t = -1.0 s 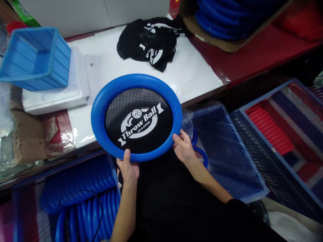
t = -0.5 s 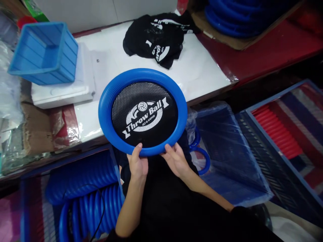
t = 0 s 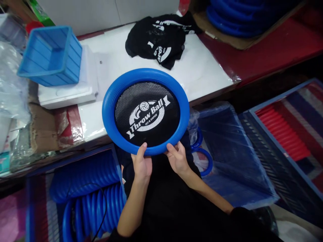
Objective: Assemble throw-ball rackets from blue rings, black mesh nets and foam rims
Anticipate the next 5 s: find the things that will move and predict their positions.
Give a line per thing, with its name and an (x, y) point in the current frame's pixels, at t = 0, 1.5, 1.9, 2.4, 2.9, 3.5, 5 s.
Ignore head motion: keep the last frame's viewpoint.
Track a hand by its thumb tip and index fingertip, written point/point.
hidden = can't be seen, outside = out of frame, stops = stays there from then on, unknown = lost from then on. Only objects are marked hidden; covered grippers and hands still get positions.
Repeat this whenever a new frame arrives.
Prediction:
blue racket with black mesh net: (146, 112) (149, 127) (145, 111) (131, 112) (124, 111) hidden (125, 93)
left hand: (146, 141)/(137, 135) (145, 160)/(149, 130) (143, 139)/(146, 112) (121, 144)/(120, 96) (124, 140)/(124, 102) unknown
right hand: (167, 144)/(169, 142) (173, 163)/(160, 135) (169, 132)/(146, 115) unknown

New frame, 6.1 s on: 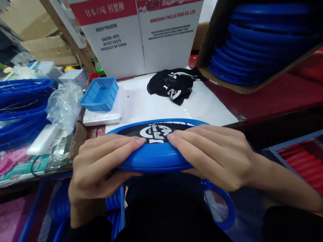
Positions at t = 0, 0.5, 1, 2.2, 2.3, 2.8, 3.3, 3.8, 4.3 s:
blue racket with black mesh net: (156, 140) (156, 132) (157, 126) (162, 127) (163, 127) (165, 125) (145, 134) (160, 140) (157, 134)
left hand: (143, 169)/(147, 142) (129, 152)/(133, 133) (142, 149)/(145, 131) (145, 150)/(147, 131) (144, 147)/(146, 130) (149, 145)/(158, 134) unknown
right hand: (175, 164)/(164, 145) (176, 152)/(168, 135) (180, 140)/(170, 127) (177, 144)/(172, 132) (180, 142)/(176, 130) (178, 139)/(175, 128) (188, 133)/(184, 119) (171, 157)/(168, 129) (172, 151)/(168, 132)

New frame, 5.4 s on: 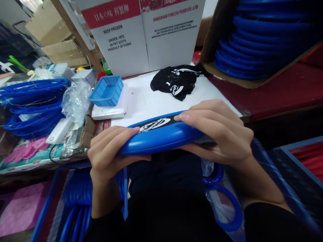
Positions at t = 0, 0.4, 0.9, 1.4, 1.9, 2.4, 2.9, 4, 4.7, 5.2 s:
blue racket with black mesh net: (159, 130) (159, 130) (156, 125) (151, 117) (158, 135) (164, 144) (122, 195) (94, 182) outside (59, 236)
left hand: (148, 151)/(141, 129) (148, 161)/(145, 132) (150, 147)/(148, 127) (126, 136)/(123, 122) (145, 164)/(140, 141) (132, 166)/(125, 146) outside/(126, 201) (128, 228)/(130, 222) outside (63, 236)/(58, 238)
right hand: (173, 144)/(174, 122) (178, 153)/(170, 130) (172, 143)/(168, 127) (178, 127)/(175, 114) (184, 156)/(179, 134) (211, 151)/(206, 126) (142, 214)/(135, 191) (105, 198)/(99, 183) (77, 234)/outside (153, 163)/(151, 151)

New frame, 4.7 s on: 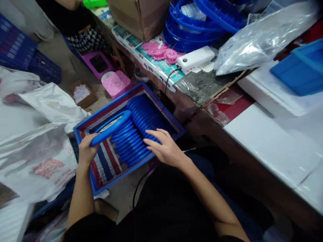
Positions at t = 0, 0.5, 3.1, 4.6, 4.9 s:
blue racket with black mesh net: (111, 128) (119, 115) hidden hidden hidden
blue plastic ring with thin wire: hidden hidden (231, 220) outside outside
left hand: (99, 140)/(98, 136) (120, 117)/(118, 114) (276, 221)/(280, 218) outside unknown
right hand: (150, 145)/(142, 140) (231, 180)/(246, 172) (231, 232)/(227, 230) outside outside

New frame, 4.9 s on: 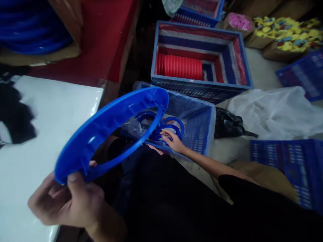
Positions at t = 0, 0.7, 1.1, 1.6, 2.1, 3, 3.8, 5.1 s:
blue plastic ring with thin wire: (135, 124) (35, 168) (53, 168) (49, 186) (49, 186) (49, 183) (47, 189) (50, 181)
right hand: (165, 137)/(161, 131) (43, 132)/(54, 133) (11, 144)/(38, 137) (65, 199)/(41, 217) (101, 223)/(87, 230) outside (67, 235)/(72, 234) (67, 207)/(78, 207)

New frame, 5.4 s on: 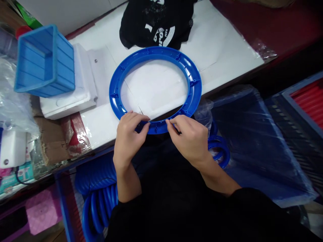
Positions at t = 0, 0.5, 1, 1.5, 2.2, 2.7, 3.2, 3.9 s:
left hand: (149, 121)/(151, 123) (147, 121)/(149, 122) (157, 122)/(161, 121) (158, 121)/(161, 123) (158, 121)/(161, 123) (166, 119)/(171, 118) (165, 120)/(171, 118) (165, 120)/(173, 115)
right hand: (169, 120)/(172, 130) (166, 120)/(169, 127) (166, 121)/(167, 124) (177, 115)/(177, 120) (177, 116)/(180, 125) (178, 117)/(177, 121) (183, 108)/(183, 112) (184, 108)/(182, 113)

